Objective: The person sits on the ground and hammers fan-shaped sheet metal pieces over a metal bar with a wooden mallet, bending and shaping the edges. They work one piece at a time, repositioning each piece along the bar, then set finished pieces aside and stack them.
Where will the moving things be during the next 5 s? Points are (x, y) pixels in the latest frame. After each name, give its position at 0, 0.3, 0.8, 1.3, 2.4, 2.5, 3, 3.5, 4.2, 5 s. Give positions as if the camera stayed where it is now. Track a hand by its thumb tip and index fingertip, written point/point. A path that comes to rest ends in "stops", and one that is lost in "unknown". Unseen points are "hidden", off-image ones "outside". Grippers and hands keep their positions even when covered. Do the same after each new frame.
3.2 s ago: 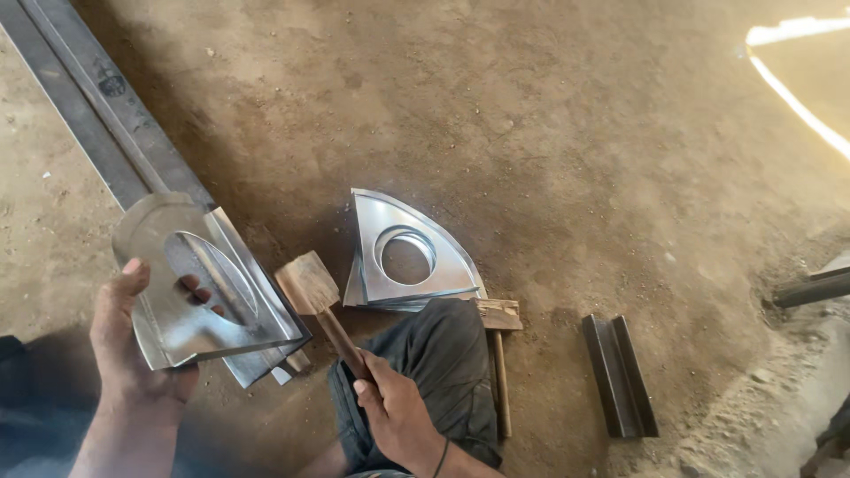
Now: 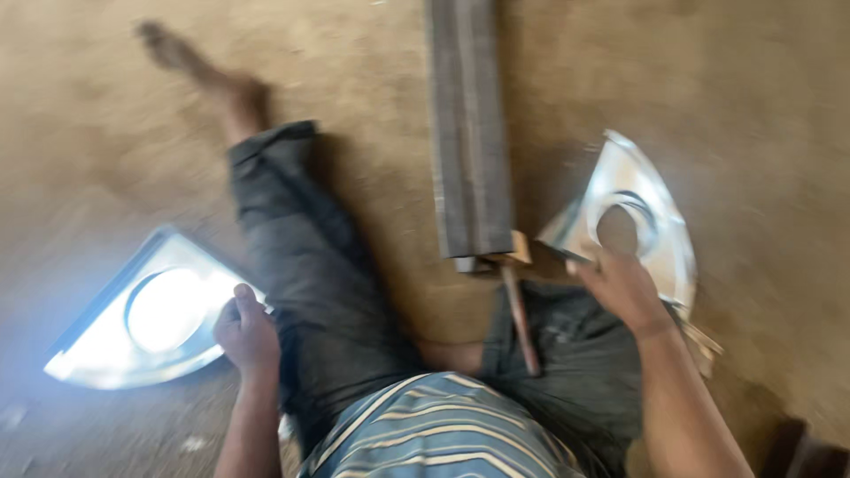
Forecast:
wooden mallet with dark handle: (511, 281) (511, 281) (511, 281) (514, 273) (540, 72) (611, 67) (531, 171) (609, 221) (577, 236) (527, 161)
fan-shaped sheet metal piece with hole: (624, 228) (627, 228) (611, 169) (414, 157) (465, 159) (465, 162) (459, 163) (452, 159) stops
left hand: (243, 281)/(264, 305) (494, 248)/(480, 235) (549, 250)/(524, 197) (449, 211)/(428, 186) (498, 215)/(471, 186) (496, 220)/(472, 191) (495, 221)/(475, 194) (493, 217)/(469, 190) (497, 217)/(481, 202) (493, 216)/(477, 197)
right hand: (574, 266)/(587, 248) (576, 223)/(592, 223) (572, 226)/(590, 203) (512, 305)/(524, 288) (539, 166)/(530, 185) (566, 184)/(549, 199) (544, 245)/(536, 259) (582, 308)/(567, 320) (552, 327)/(559, 332) (531, 237)/(532, 252)

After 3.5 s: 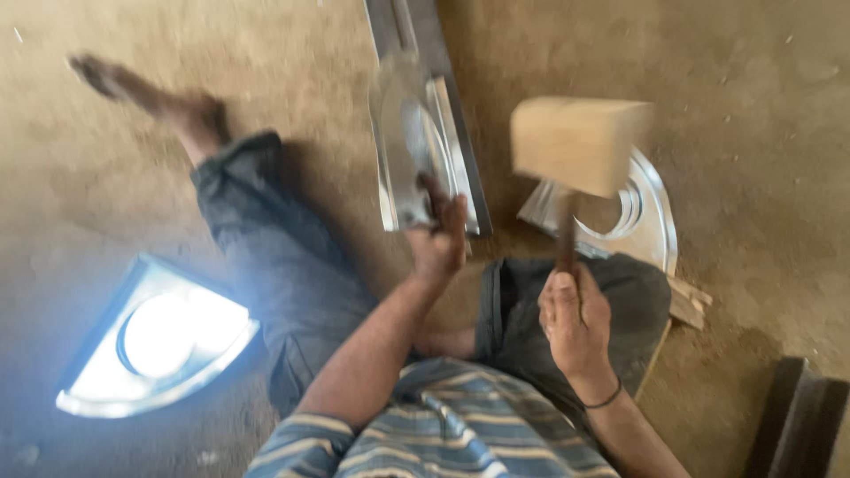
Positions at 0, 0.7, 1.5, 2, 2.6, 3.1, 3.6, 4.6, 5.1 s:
wooden mallet with dark handle: (571, 189) (544, 208) (484, 140) (531, 40) (492, 73) (531, 93) (526, 213) (465, 151) (484, 49)
left hand: (459, 201)/(433, 177) (461, 201)/(444, 188) (458, 200)/(441, 183) (455, 204)/(442, 186) (461, 191)/(451, 199) (458, 197)/(438, 176) (454, 207)/(428, 181) (461, 197)/(441, 181) (460, 194)/(438, 177)
right hand: (555, 278)/(544, 292) (530, 301)/(539, 305) (496, 216)/(502, 230) (515, 156)/(507, 173) (495, 169)/(502, 190) (522, 192)/(514, 211) (523, 275)/(526, 283) (496, 220)/(503, 237) (482, 146)/(486, 162)

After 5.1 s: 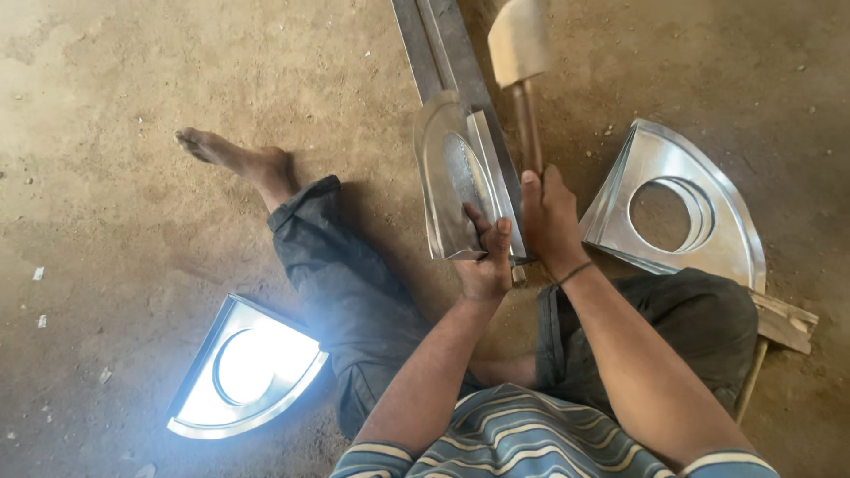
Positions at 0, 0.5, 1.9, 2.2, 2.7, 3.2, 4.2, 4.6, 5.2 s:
wooden mallet with dark handle: (522, 82) (580, 230) (590, 88) (574, 135) (659, 189) (552, 244) (558, 239) (550, 185) (523, 169)
fan-shaped sheet metal piece with hole: (461, 177) (477, 211) (467, 165) (463, 156) (458, 157) (458, 143) (469, 148) (475, 158) (478, 166)
left hand: (508, 223)/(486, 208) (396, 184)/(467, 181) (456, 200)/(481, 208) (454, 191)/(477, 195) (444, 171)/(463, 184) (441, 164)/(462, 177) (466, 162)/(479, 185) (476, 190)/(486, 202) (473, 208)/(488, 216)
right hand: (528, 174)/(534, 188) (570, 297)/(573, 310) (586, 218)/(579, 238) (595, 240)/(579, 256) (612, 292)/(594, 300) (592, 315)/(587, 333) (597, 315)/(591, 332) (575, 280)/(567, 291) (556, 236)/(558, 251)

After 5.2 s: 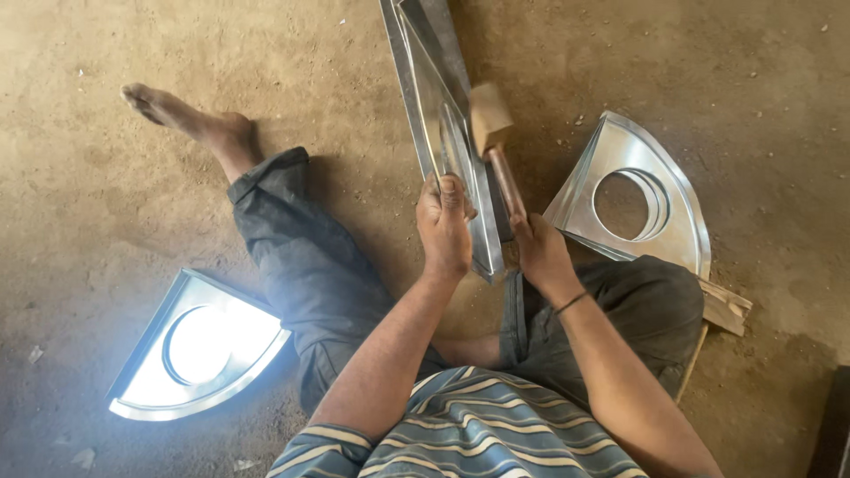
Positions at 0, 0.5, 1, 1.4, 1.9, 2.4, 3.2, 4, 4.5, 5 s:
wooden mallet with dark handle: (495, 149) (534, 109) (519, 167) (542, 186) (522, 222) (584, 204) (529, 203) (631, 189) (604, 173) (578, 179)
fan-shaped sheet metal piece with hole: (452, 139) (453, 145) (454, 132) (459, 135) (462, 123) (462, 138) (466, 122) (446, 204) stops
left hand: (445, 182)/(459, 192) (442, 183)/(456, 195) (444, 167)/(456, 182) (445, 143)/(457, 163) (454, 128)/(461, 156) (464, 124)/(468, 154) (464, 132)/(466, 159) (395, 203)/(388, 205) (397, 202)/(383, 202) (400, 198)/(383, 197)
right hand: (523, 216)/(524, 231) (527, 201)/(528, 218) (536, 252)/(536, 270) (551, 282)/(548, 300) (553, 301)/(552, 318) (573, 294)/(565, 307) (552, 282)/(552, 298) (588, 238)/(593, 248) (554, 230)/(565, 236) (552, 239)/(561, 249)

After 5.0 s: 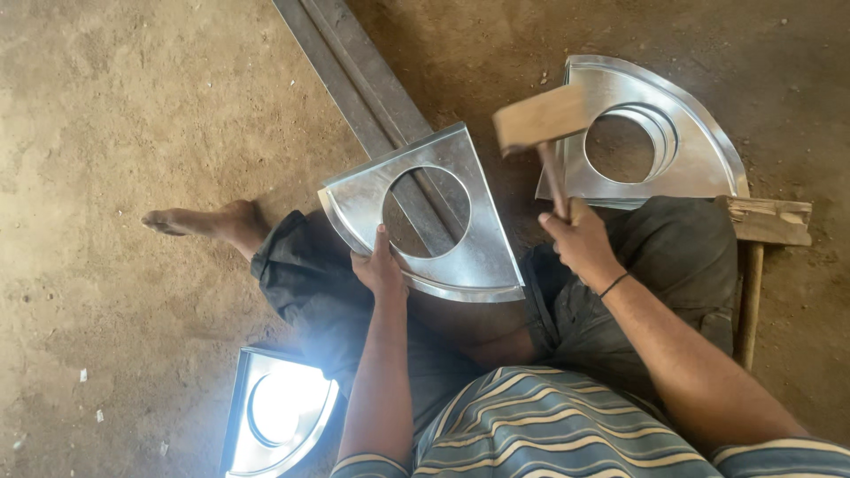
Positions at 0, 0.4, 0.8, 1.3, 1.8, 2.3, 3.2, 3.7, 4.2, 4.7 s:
wooden mallet with dark handle: (545, 143) (611, 146) (604, 168) (566, 235) (592, 240) (591, 240) (624, 219) (588, 223) (596, 186) (551, 172)
fan-shaped sheet metal piece with hole: (426, 212) (421, 208) (411, 203) (417, 195) (426, 195) (439, 216) (423, 217) (426, 219) (429, 236) (438, 253)
left hand: (381, 227)/(370, 230) (376, 221)/(365, 222) (368, 217)/(357, 218) (372, 208)/(362, 212) (388, 217)/(369, 211) (407, 247)/(392, 232) (379, 259)/(371, 266) (379, 262)/(369, 271) (384, 279)/(375, 282) (387, 294)/(379, 298)
right hand: (540, 214)/(554, 221) (566, 230)/(580, 235) (569, 254)/(591, 257) (585, 306)/(606, 306) (585, 330)/(599, 334) (587, 321)/(594, 327) (606, 310)/(615, 313) (588, 306)/(610, 304) (588, 271)/(606, 275) (556, 249)/(574, 248)

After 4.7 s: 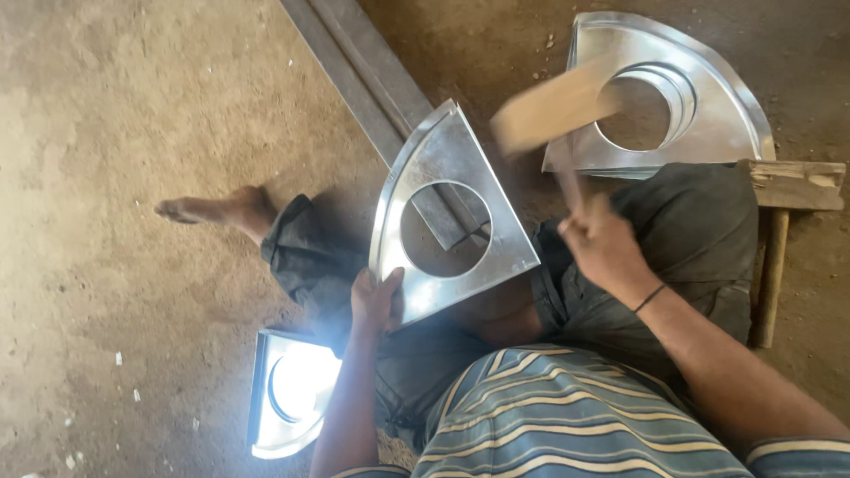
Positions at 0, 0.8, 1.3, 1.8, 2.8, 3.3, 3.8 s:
wooden mallet with dark handle: (559, 138) (539, 133) (524, 144) (618, 132) (585, 235) (547, 255) (533, 272)
fan-shaped sheet metal piece with hole: (445, 228) (449, 244) (448, 242) (434, 226) (430, 218) (345, 240) (290, 404)
left hand: (395, 271)/(387, 276) (403, 283)/(394, 288) (402, 279)/(393, 283) (393, 271)/(386, 277) (396, 260)/(390, 262) (325, 313)/(337, 316) (314, 429)/(318, 416)
right hand: (565, 220)/(585, 218) (548, 208)/(562, 210) (547, 211)/(565, 212) (593, 232)/(612, 234) (602, 317)/(611, 319) (576, 319)/(597, 322) (568, 315)/(593, 310)

